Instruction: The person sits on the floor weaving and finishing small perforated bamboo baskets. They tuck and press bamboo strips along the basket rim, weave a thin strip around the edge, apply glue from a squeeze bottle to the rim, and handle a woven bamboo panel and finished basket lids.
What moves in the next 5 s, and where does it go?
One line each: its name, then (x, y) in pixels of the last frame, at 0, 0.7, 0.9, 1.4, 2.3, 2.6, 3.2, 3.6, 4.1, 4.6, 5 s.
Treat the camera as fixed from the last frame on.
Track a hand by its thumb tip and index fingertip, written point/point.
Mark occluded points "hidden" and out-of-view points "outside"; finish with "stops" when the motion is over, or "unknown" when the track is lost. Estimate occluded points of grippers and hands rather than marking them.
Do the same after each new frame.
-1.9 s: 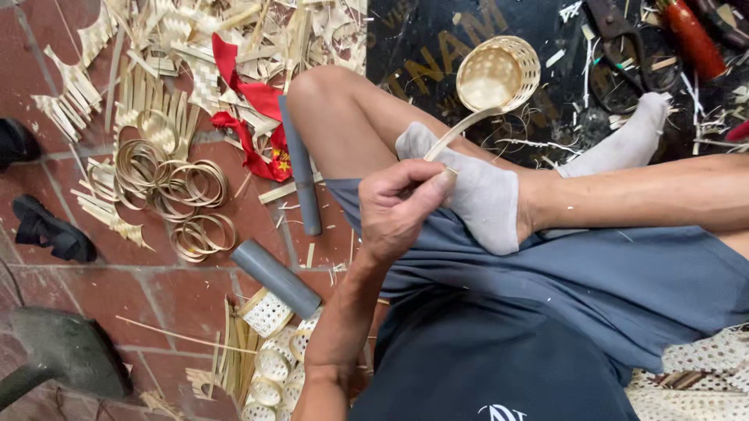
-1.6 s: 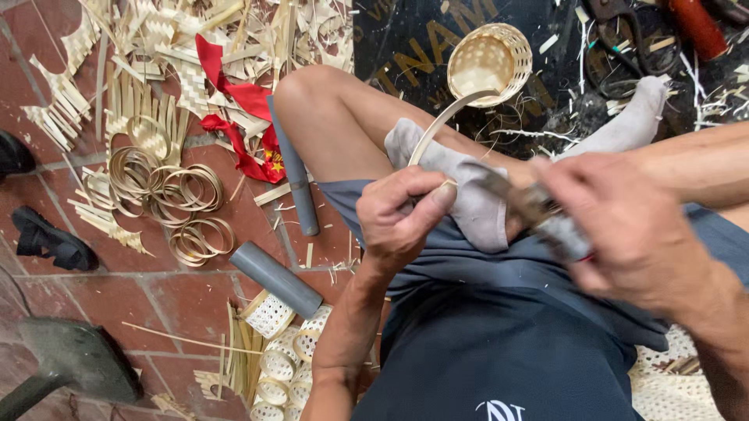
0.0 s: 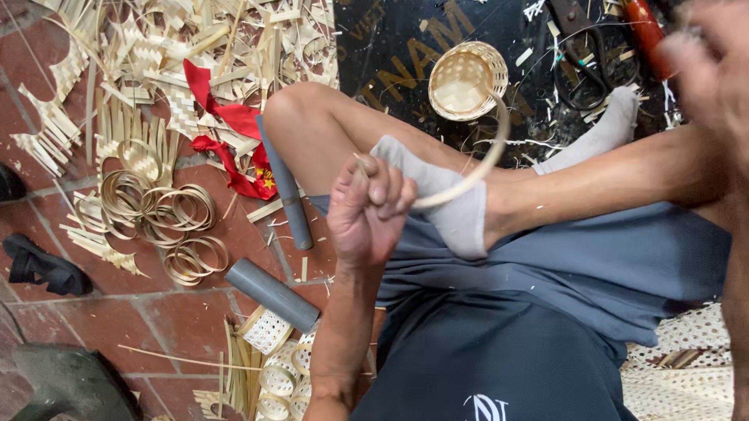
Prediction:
small woven bamboo basket: (467, 81) (467, 81) (467, 81) (467, 81) (468, 69) (466, 69) (460, 68) (457, 74) (457, 75) (455, 79) (450, 81)
curved bamboo rim strip: (482, 172) (480, 82) (473, 61) (469, 55) (465, 48) (463, 47) (457, 47) (455, 54) stops
red-handled pruning shears: (693, 26) (687, 48) stops
left hand: (355, 176)/(373, 172) (453, 182)/(465, 167) (459, 157)/(470, 139) (452, 146)/(463, 124) (462, 121)/(466, 112) (459, 118)/(470, 105) (460, 115)/(465, 101) (458, 114)/(458, 112) (447, 129)/(456, 116) (442, 134)/(443, 129) (445, 135)/(456, 121)
right hand: (642, 63)/(624, 40) (548, 169)/(521, 148) (522, 141)/(505, 118) (504, 137)/(495, 122) (502, 131)/(492, 115) (505, 128)/(488, 110) (505, 125)/(487, 109) (501, 125)/(481, 107) (490, 125)/(476, 109) (479, 121)/(483, 116) (487, 105)/(478, 99)

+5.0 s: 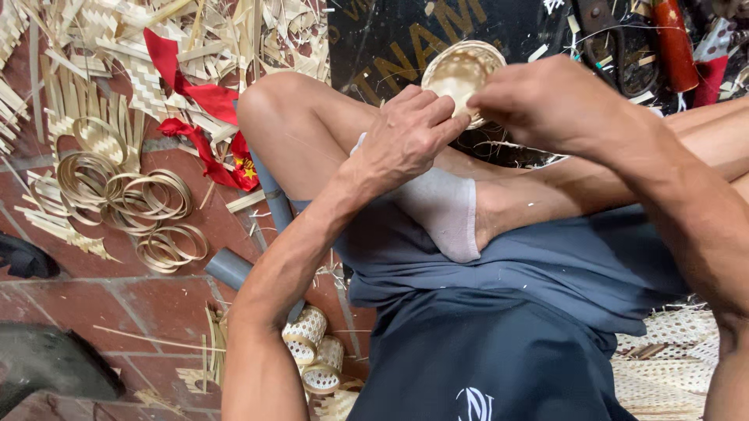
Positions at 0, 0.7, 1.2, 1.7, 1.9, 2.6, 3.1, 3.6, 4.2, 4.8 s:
small woven bamboo basket: (460, 80) (400, 182) (410, 179) (418, 169) (417, 181) (438, 192) (443, 203) (464, 236) (468, 242) (415, 248)
left hand: (448, 136)/(461, 121) (391, 232)/(413, 215) (413, 237)/(428, 214) (399, 214)/(416, 202) (415, 236)/(428, 214) (455, 263)/(449, 237) (458, 253)/(437, 184) (489, 274)/(428, 225) (486, 282)/(447, 205) (374, 310)/(408, 190)
right hand: (496, 105)/(487, 98) (454, 221)/(427, 196) (449, 208)/(438, 179) (414, 131)/(410, 114) (414, 146)/(407, 130) (480, 256)/(472, 245) (464, 257)/(456, 236) (497, 209)/(503, 192) (491, 204)/(507, 209) (497, 244)/(491, 223)

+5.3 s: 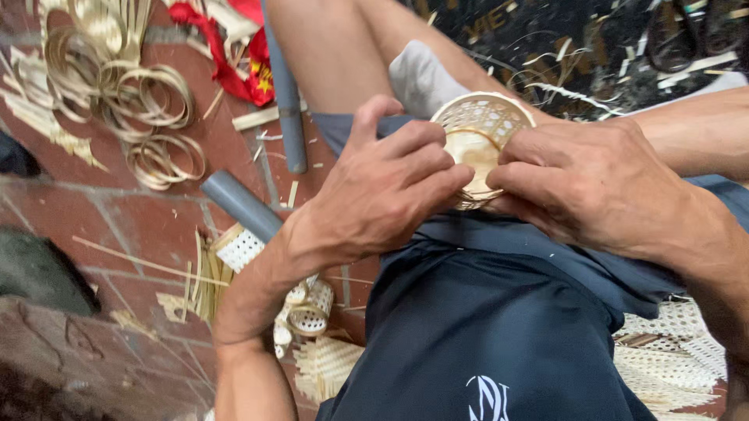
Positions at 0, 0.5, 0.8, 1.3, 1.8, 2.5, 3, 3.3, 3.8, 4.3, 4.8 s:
small woven bamboo basket: (481, 146) (478, 166) (473, 154) (470, 144) (466, 161) (457, 167) (457, 162) (470, 140) (501, 129) (502, 147) (492, 202)
left hand: (447, 199)/(466, 175) (452, 226)/(450, 221) (451, 213)/(464, 199) (450, 190)/(453, 166) (451, 195)/(448, 177) (450, 196)/(448, 185) (449, 200)/(461, 181) (454, 178)/(451, 158) (464, 163)/(493, 116) (473, 198)/(502, 173) (475, 203)/(489, 175)
right hand: (503, 212)/(499, 183) (511, 233)/(492, 213) (507, 220)/(496, 191) (492, 183)/(509, 164) (493, 194)/(506, 180) (488, 205)/(518, 191) (493, 203)/(507, 184) (506, 178)/(489, 150) (572, 153)/(551, 100) (572, 178)/(566, 144) (523, 188)/(531, 169)

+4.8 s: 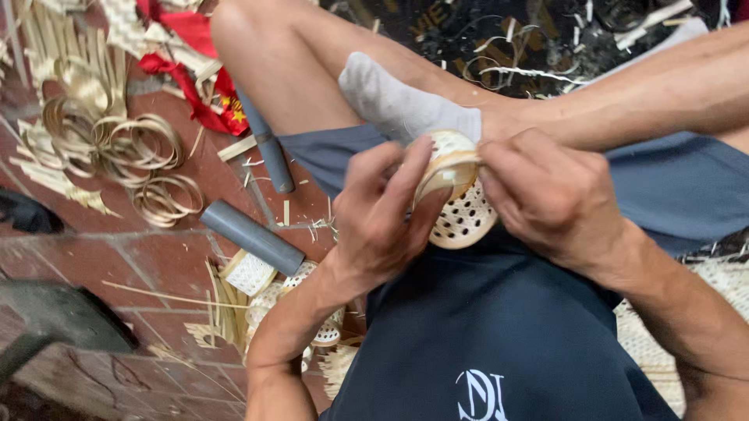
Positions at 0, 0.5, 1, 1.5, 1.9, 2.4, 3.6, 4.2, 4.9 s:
small woven bamboo basket: (454, 189) (467, 204) (478, 200) (419, 161) (421, 162) (421, 160) (426, 160) (439, 161) (438, 159)
left hand: (439, 193)/(440, 164) (449, 196)/(444, 165) (447, 208)/(452, 178) (411, 163)/(387, 146) (411, 148)/(388, 161) (397, 139)/(387, 117) (394, 142)/(400, 108) (416, 149)/(411, 121) (429, 137)/(406, 122)
right hand: (486, 170)/(488, 150) (484, 183)/(511, 190) (501, 189)/(510, 169) (467, 150)/(458, 130) (461, 149)/(458, 129) (425, 124)/(424, 110) (458, 142)/(423, 106) (464, 142)/(464, 125) (472, 136)/(475, 128)

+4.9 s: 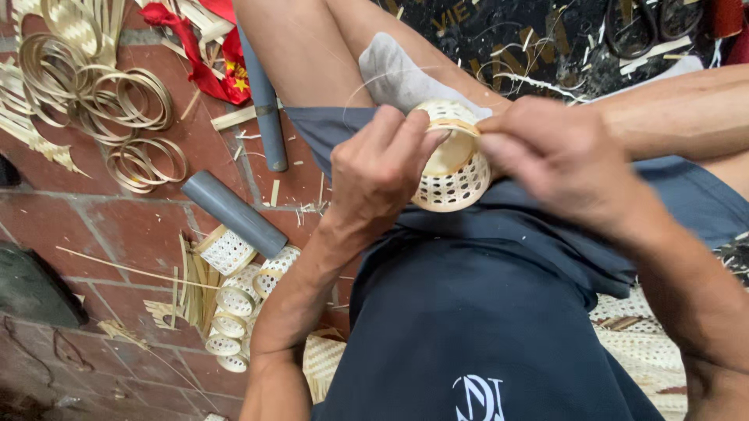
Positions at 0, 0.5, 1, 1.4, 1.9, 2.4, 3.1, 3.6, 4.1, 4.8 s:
small woven bamboo basket: (449, 157) (475, 138) (515, 80) (500, 98) (453, 80) (427, 80) (392, 66) (373, 81) (381, 110) (404, 88)
left hand: (444, 135)/(425, 117) (430, 178)/(427, 137) (473, 142)/(467, 83) (459, 132)/(454, 72) (422, 87)/(431, 24) (396, 111)/(391, 72) (367, 62)/(362, 7) (348, 104)/(333, 42) (348, 118)/(335, 78) (415, 146)/(405, 133)
right hand: (484, 140)/(488, 132) (529, 150)/(536, 125) (554, 110)/(586, 80) (535, 116)/(557, 81) (495, 77)/(494, 39) (457, 119)/(478, 96) (419, 47)/(417, 16) (400, 76)/(396, 25) (419, 96)/(420, 66) (448, 136)/(445, 104)

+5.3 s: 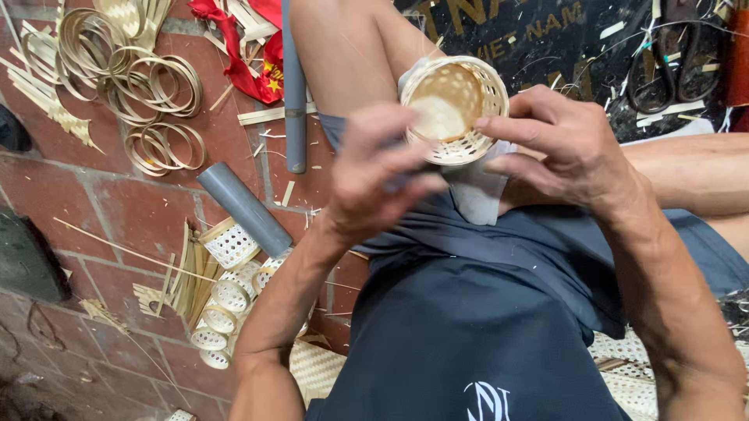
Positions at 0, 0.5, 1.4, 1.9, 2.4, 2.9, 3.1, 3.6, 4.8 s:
small woven bamboo basket: (454, 111) (436, 147) (469, 130) (523, 121) (543, 82) (554, 53) (546, 53) (541, 58) (538, 77)
left hand: (435, 164)/(422, 132) (419, 148)/(400, 119) (444, 139)/(440, 111) (516, 110)/(525, 87) (530, 44)/(561, 23) (533, 48)/(532, 6) (516, 72)/(509, 27) (520, 74)/(518, 25) (531, 67)/(522, 43)
right hand: (484, 158)/(480, 118) (469, 130)/(469, 100) (512, 145)/(527, 115) (540, 144)/(563, 120) (560, 71)/(580, 58) (570, 77)/(591, 60) (569, 74)/(591, 57) (559, 75)/(582, 61) (558, 74)/(579, 69)

